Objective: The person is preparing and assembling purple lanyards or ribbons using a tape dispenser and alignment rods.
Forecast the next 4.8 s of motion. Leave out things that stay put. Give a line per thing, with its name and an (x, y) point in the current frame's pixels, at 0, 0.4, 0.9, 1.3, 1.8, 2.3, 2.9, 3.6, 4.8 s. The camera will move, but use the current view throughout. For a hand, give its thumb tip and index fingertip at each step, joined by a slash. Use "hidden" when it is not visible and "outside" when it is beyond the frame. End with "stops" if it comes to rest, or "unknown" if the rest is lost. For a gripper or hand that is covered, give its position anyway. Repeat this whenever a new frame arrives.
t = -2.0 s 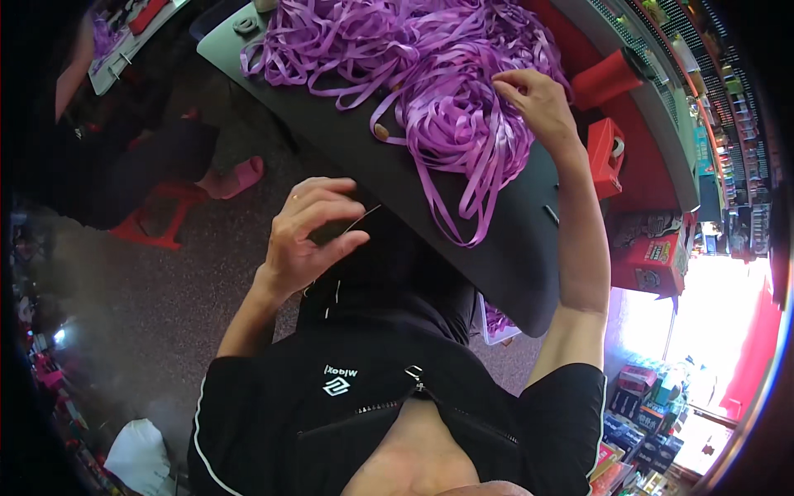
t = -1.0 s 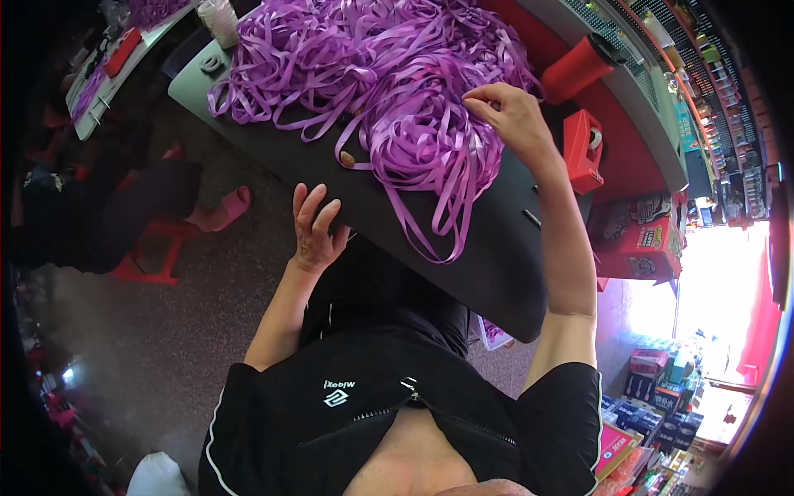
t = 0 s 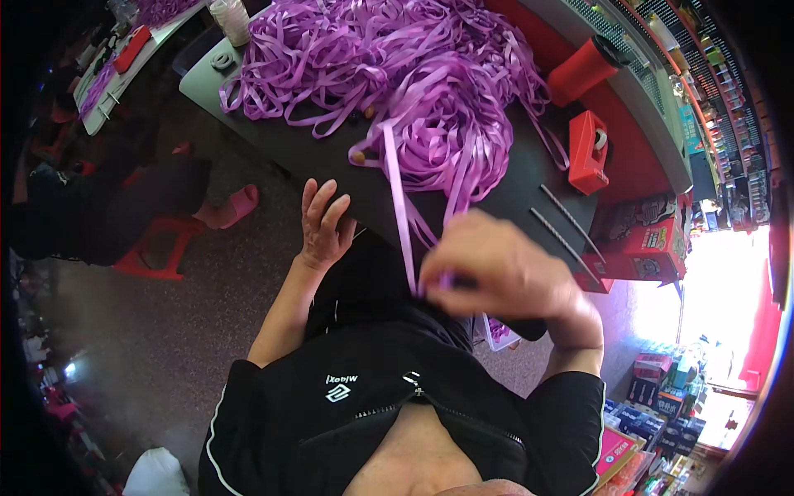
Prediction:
purple ribbon lanyard: (403, 223) (436, 330) (590, 355) (602, 285) (583, 250) (576, 247) (570, 254) (540, 251) (540, 248)
left hand: (348, 210)/(347, 198) (348, 210)/(354, 181) (436, 181)/(446, 160) (584, 253)/(583, 244) (602, 243)/(600, 235) (591, 242)/(587, 234) (592, 245)/(589, 237) (588, 234)/(587, 228) (588, 235)/(585, 229)
right hand: (445, 289)/(440, 275) (505, 400)/(496, 394) (595, 368)/(595, 363) (609, 287)/(611, 283) (587, 255)/(588, 255) (581, 255)/(580, 249) (559, 258)/(560, 254) (499, 276)/(495, 274) (497, 272)/(495, 270)

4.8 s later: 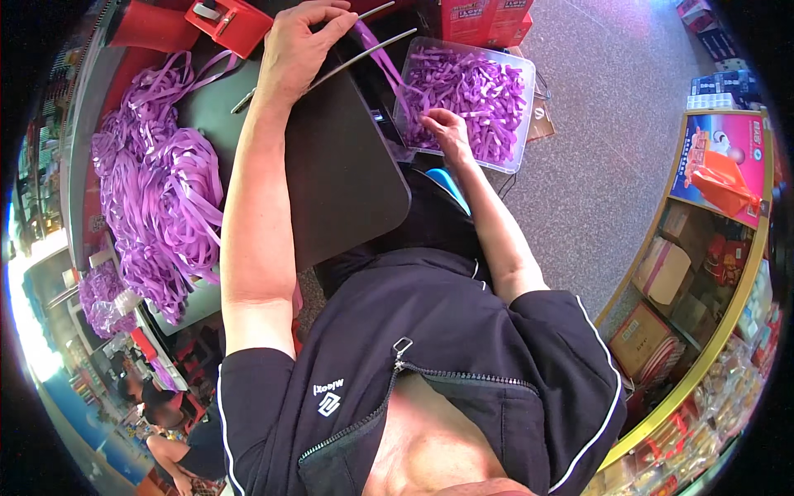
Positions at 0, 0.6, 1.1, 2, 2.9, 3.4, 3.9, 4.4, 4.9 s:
purple ribbon lanyard: (390, 69) (388, 65) (390, 68) (398, 79) (423, 129) (423, 114) (426, 142) outside outside
left hand: (350, 18)/(351, 16) (352, 17)/(352, 16) (348, 19)/(349, 17) (355, 15)/(353, 11) (363, 12)/(362, 12) (369, 9)/(365, 7) (369, 11)/(363, 6) (371, 13)/(372, 10) (354, 33)/(358, 19)
right hand: (421, 118)/(422, 116) (426, 104)/(418, 102) (423, 109)/(421, 111) (431, 135)/(432, 128) (470, 255)/(465, 244) (474, 242)/(468, 211) (468, 281)/(464, 279) unknown

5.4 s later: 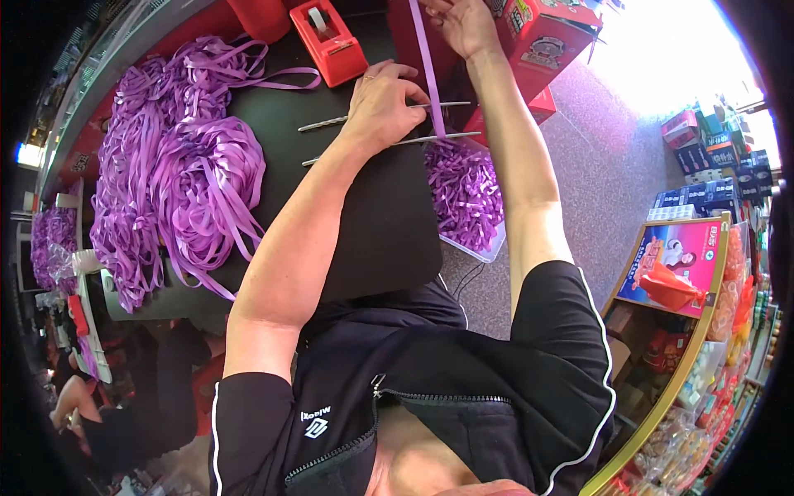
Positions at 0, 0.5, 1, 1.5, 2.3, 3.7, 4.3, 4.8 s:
purple ribbon lanyard: (428, 68) (438, 119) (443, 161) (455, 167) (437, 100) (438, 121) stops
left hand: (417, 109)/(419, 101) (423, 105)/(427, 92) (420, 102)/(425, 92) (425, 105)/(433, 95) (423, 106)/(422, 97) (458, 130)/(456, 135) (388, 92)/(429, 93) (388, 94)/(437, 91)
right hand: outside (434, 79)/(409, 81) (490, 217)/(468, 199) (527, 248)/(496, 209) (468, 50)/(438, 43) (472, 118)/(461, 117) (480, 102)/(476, 94) (356, 8)/(365, 21)

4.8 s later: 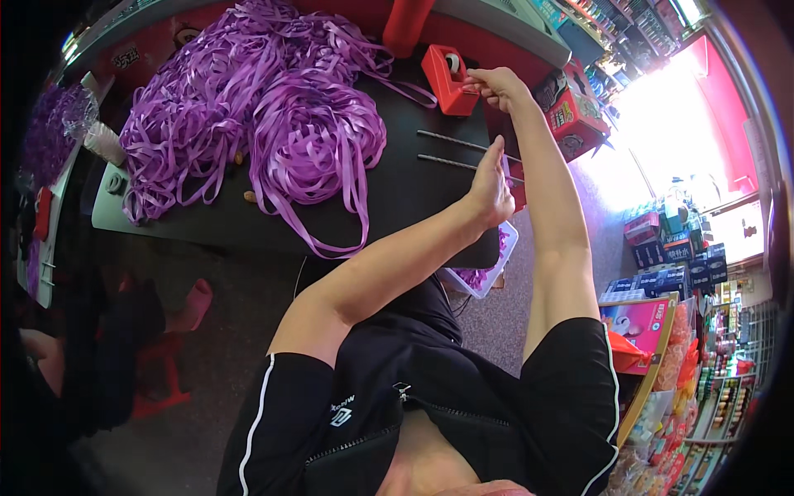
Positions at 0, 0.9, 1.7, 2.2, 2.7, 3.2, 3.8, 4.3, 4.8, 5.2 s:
piece of clear tape: (464, 81) (469, 87) (465, 89) (465, 89) (466, 88) (468, 110) (515, 151) hidden hidden hidden
left hand: (497, 134)/(504, 146) (496, 133)/(503, 144) (495, 135)/(520, 135) (491, 133)/(519, 135) (487, 133)/(516, 138) (483, 132)/(513, 140) (504, 148)/(508, 151) (506, 153)/(507, 151) (498, 148)/(502, 145) (499, 149)/(504, 146)
right hand: (469, 68)/(469, 79) (476, 87)/(476, 95) (472, 92)/(472, 100) (467, 92)/(469, 99) (467, 92)/(469, 97) (469, 102)/(467, 110) (520, 147)/(509, 160) (526, 157)/(508, 158) (511, 157)/(507, 162) (498, 160)/(503, 167)

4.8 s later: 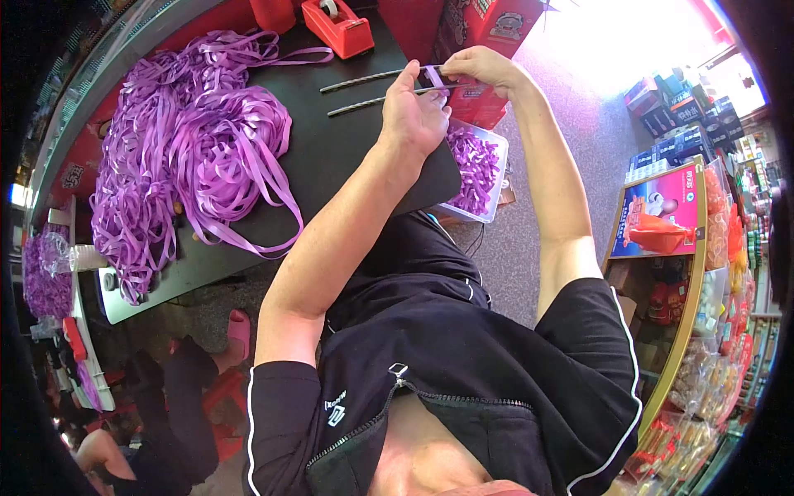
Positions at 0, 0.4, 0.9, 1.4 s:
right hand: (443, 66)/(443, 73) (434, 76)/(446, 81) (454, 59)/(456, 73) (434, 88)/(416, 82)

